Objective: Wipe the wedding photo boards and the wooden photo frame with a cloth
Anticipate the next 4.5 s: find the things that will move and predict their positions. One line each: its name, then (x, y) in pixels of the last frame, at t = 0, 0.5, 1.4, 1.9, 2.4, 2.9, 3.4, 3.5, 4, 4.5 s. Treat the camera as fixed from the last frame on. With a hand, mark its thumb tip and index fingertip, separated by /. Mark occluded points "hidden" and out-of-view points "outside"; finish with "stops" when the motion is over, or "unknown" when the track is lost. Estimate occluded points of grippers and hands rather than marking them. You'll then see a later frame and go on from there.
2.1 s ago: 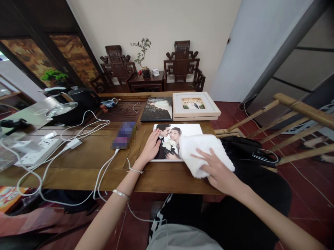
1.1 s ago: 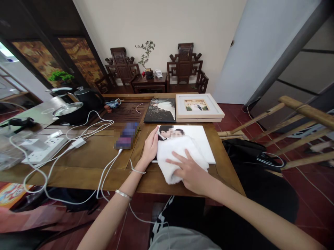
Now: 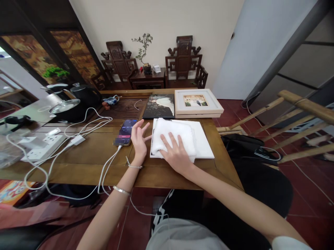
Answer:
white fluffy cloth: (174, 138) (204, 100) (224, 144) (213, 140) (208, 143) (207, 144) (204, 134) (199, 127) (209, 154) (201, 128)
white wedding photo board with gold stand: (181, 139) (187, 114) (185, 138) (177, 139) stops
left hand: (139, 127)/(142, 121) (168, 131)/(173, 134) (158, 134)/(162, 135) (155, 133)/(158, 134) (164, 137)/(159, 135) (163, 141)/(156, 137) (164, 140)/(163, 132) stops
right hand: (160, 153)/(157, 152) (191, 129)/(195, 121) (233, 139)/(228, 136) (216, 152)/(210, 158) (211, 158)/(201, 161) (211, 158)/(200, 161) (206, 147)/(192, 145) (201, 140)/(188, 136) (215, 170)/(199, 172) (203, 139)/(190, 136)

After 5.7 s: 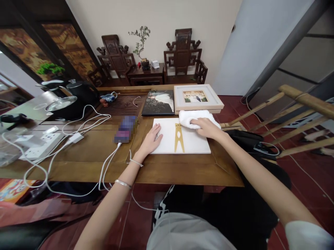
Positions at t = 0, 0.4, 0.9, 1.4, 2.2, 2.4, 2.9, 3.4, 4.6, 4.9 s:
white fluffy cloth: (198, 119) (205, 139) (197, 129) (184, 134) (180, 122) (181, 130) (183, 145) (179, 124) (170, 130) (179, 143)
left hand: (162, 135)/(162, 126) (162, 135)/(162, 127) (162, 135)/(163, 127) (162, 135)/(163, 127) (160, 134)/(163, 126) (160, 134)/(163, 126) (160, 134)/(164, 127) (160, 134)/(164, 127) (152, 126)/(156, 120) (155, 128)/(158, 122)
right hand: (200, 129)/(189, 126) (210, 154)/(195, 150) (201, 142)/(189, 136) (187, 147)/(172, 145) (182, 133)/(168, 130) (182, 143)/(169, 141) (184, 160)/(169, 158) (175, 136)/(165, 134) (168, 142)/(158, 141) (182, 156)/(170, 160)

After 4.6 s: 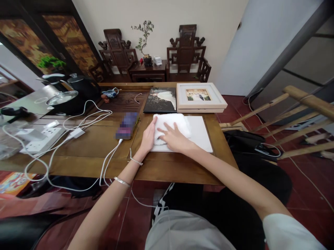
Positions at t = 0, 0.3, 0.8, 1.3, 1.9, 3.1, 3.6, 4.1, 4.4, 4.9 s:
white fluffy cloth: (172, 128) (181, 142) (178, 117) (184, 116) (214, 149) (213, 150) (195, 118) (193, 148) (191, 147) (184, 121)
left hand: (154, 124)/(158, 117) (157, 125)/(160, 119) (163, 132)/(165, 126) stops
right hand: (169, 140)/(159, 139) (184, 154)/(171, 158) (173, 122)/(164, 120) (180, 118)/(174, 118) (221, 165)/(199, 162) (222, 167)/(203, 167) (194, 128)/(182, 123) (194, 165)/(180, 164) (195, 162)/(177, 160) (183, 133)/(170, 131)

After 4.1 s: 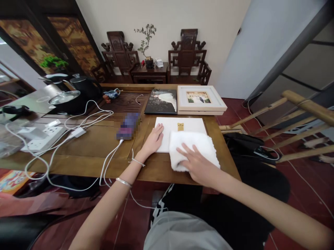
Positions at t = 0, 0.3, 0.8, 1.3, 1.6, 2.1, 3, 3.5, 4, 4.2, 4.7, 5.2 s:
white fluffy cloth: (193, 149) (191, 148) (184, 122) (186, 146) (182, 124) (179, 145) (167, 116) (206, 130) (211, 143) (204, 129) (205, 130) (208, 138)
left hand: (162, 134)/(165, 126) (162, 134)/(166, 127) (162, 134)/(166, 126) (162, 134)/(166, 127) (162, 132)/(165, 125) (158, 126)/(161, 120) (163, 134)/(165, 127) stops
right hand: (194, 166)/(180, 164) (194, 163)/(177, 161) (184, 134)/(171, 132) (184, 161)/(172, 160) (177, 136)/(168, 132) (176, 162)/(169, 162) (166, 115)/(161, 117) (211, 133)/(203, 133) (214, 155)/(203, 155) (205, 138)/(193, 137) (208, 136)/(198, 136) (213, 145)/(203, 147)

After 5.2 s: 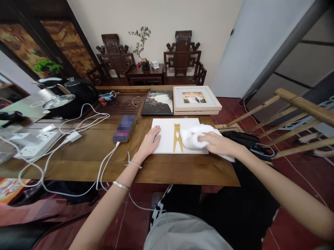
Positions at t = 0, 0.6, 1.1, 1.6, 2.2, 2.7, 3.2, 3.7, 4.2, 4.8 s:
white fluffy cloth: (204, 138) (200, 128) (203, 141) (184, 125) (184, 141) (178, 129) (181, 146) (173, 126) (182, 140) (163, 119)
left hand: (160, 135)/(162, 129) (160, 136)/(162, 129) (160, 136)/(163, 129) (160, 136)/(162, 129) (159, 135)/(162, 128) (159, 136)/(162, 127) (159, 136)/(162, 128) (153, 127)/(156, 121) (159, 132)/(161, 126) (159, 135)/(162, 128)
right hand: (209, 145)/(199, 147) (201, 132)/(193, 133) (209, 147)/(200, 150) (183, 138)/(171, 134) (185, 155)/(169, 153) (175, 142)/(165, 139) (180, 161)/(166, 159) (167, 140)/(159, 137) (181, 152)/(170, 152) (157, 120)/(154, 122)

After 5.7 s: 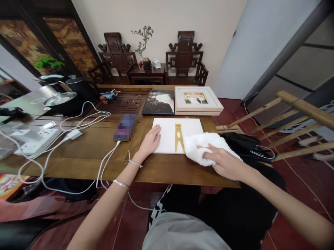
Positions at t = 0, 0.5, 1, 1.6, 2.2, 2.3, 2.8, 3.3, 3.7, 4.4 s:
white fluffy cloth: (210, 148) (198, 118) (208, 149) (187, 121) (186, 153) (185, 147) (178, 124) (182, 152) (179, 124) (182, 142)
right hand: (216, 162)/(201, 163) (199, 121)/(189, 120) (218, 163)/(207, 168) (187, 124)/(177, 124) (187, 169)/(171, 166) (185, 161)/(170, 158) (175, 135)/(164, 132) (178, 168)/(167, 167) (174, 134)/(166, 131) (181, 154)/(171, 156)

